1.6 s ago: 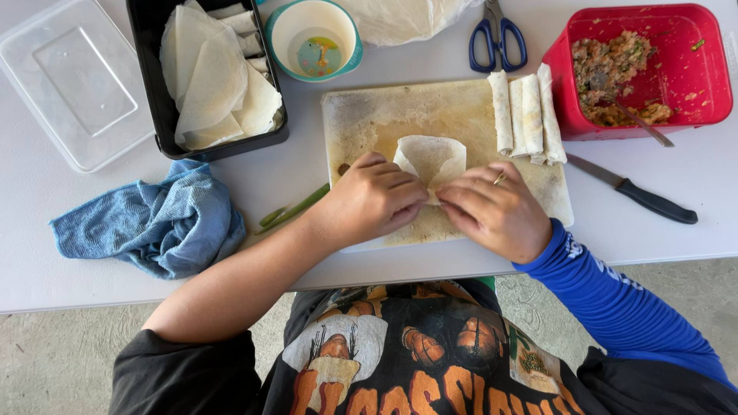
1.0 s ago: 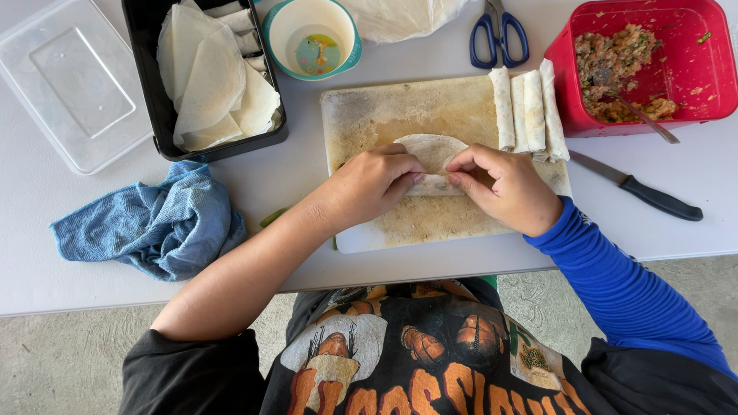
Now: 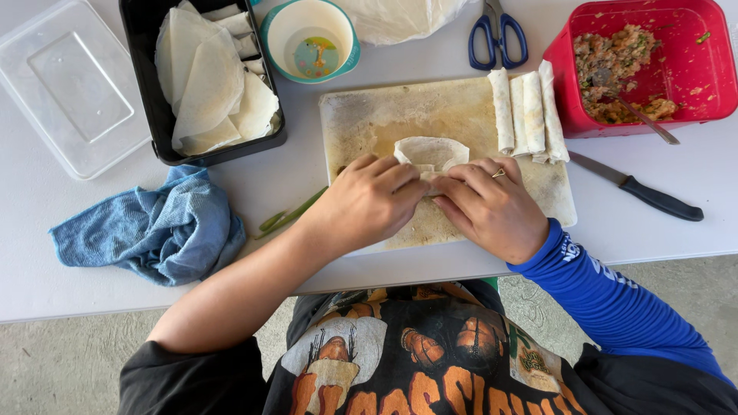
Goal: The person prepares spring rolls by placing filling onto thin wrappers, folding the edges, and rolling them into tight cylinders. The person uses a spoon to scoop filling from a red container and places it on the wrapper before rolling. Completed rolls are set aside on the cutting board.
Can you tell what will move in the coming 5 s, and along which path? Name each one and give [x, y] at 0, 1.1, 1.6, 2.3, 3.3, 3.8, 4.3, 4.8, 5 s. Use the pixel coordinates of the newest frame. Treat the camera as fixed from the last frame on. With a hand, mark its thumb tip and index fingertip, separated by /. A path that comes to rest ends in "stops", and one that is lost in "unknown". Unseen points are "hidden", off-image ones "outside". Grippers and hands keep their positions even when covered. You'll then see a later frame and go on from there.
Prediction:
left hand: [412, 200]/[422, 189] [409, 205]/[418, 182] [410, 207]/[417, 191] [409, 182]/[410, 162] [409, 206]/[417, 188] [407, 193]/[414, 182] [403, 190]/[405, 177] [408, 207]/[421, 177] [407, 208]/[421, 177]
right hand: [440, 203]/[436, 182] [442, 208]/[440, 183] [446, 206]/[442, 193] [449, 190]/[458, 171] [442, 204]/[435, 186] [441, 197]/[435, 181] [438, 200]/[434, 179] [408, 104]/[387, 81] [318, 79]/[306, 59]

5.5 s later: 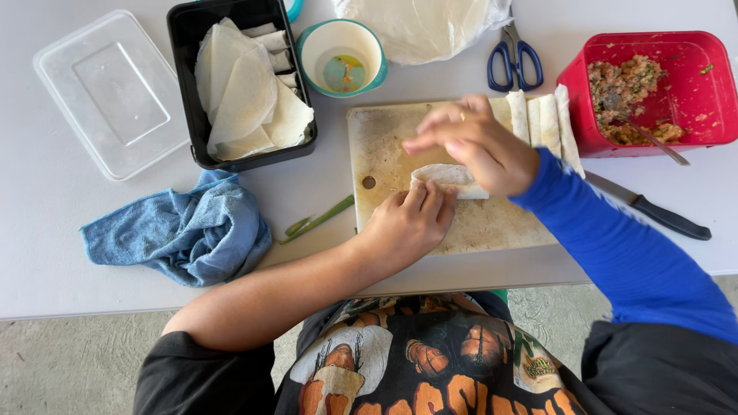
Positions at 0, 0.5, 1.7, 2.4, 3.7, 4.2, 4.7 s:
right hand: [451, 145]/[409, 143] [470, 192]/[441, 174] [370, 100]/[353, 78] [492, 190]/[459, 179] [462, 192]/[429, 178] [459, 185]/[425, 179] [505, 201]/[499, 188]

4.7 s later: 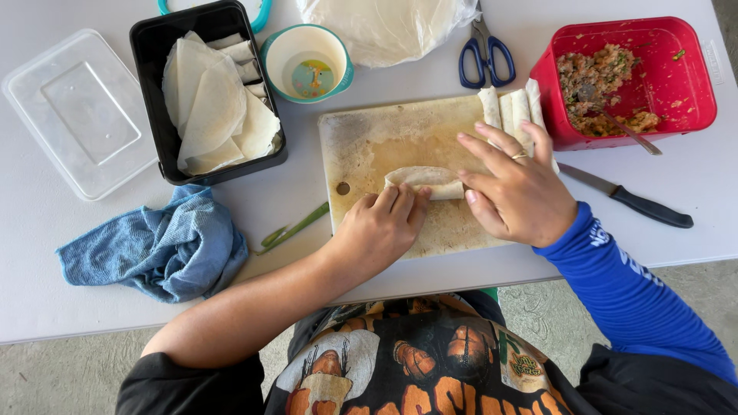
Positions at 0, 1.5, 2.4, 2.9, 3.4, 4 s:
spring roll in thin white wrapper: [424, 182] [417, 178] [408, 178] [429, 208] [411, 197] [419, 209]
left hand: [404, 218]/[420, 183] [406, 186]/[401, 168] [408, 195]/[403, 173] [417, 230]/[421, 194] [418, 217]/[401, 199] [418, 229]/[408, 206]
right hand: [476, 195]/[470, 182] [435, 191]/[436, 171] [428, 189]/[421, 172] [449, 201]/[437, 192] [423, 219]/[424, 193] [427, 213]/[427, 193]

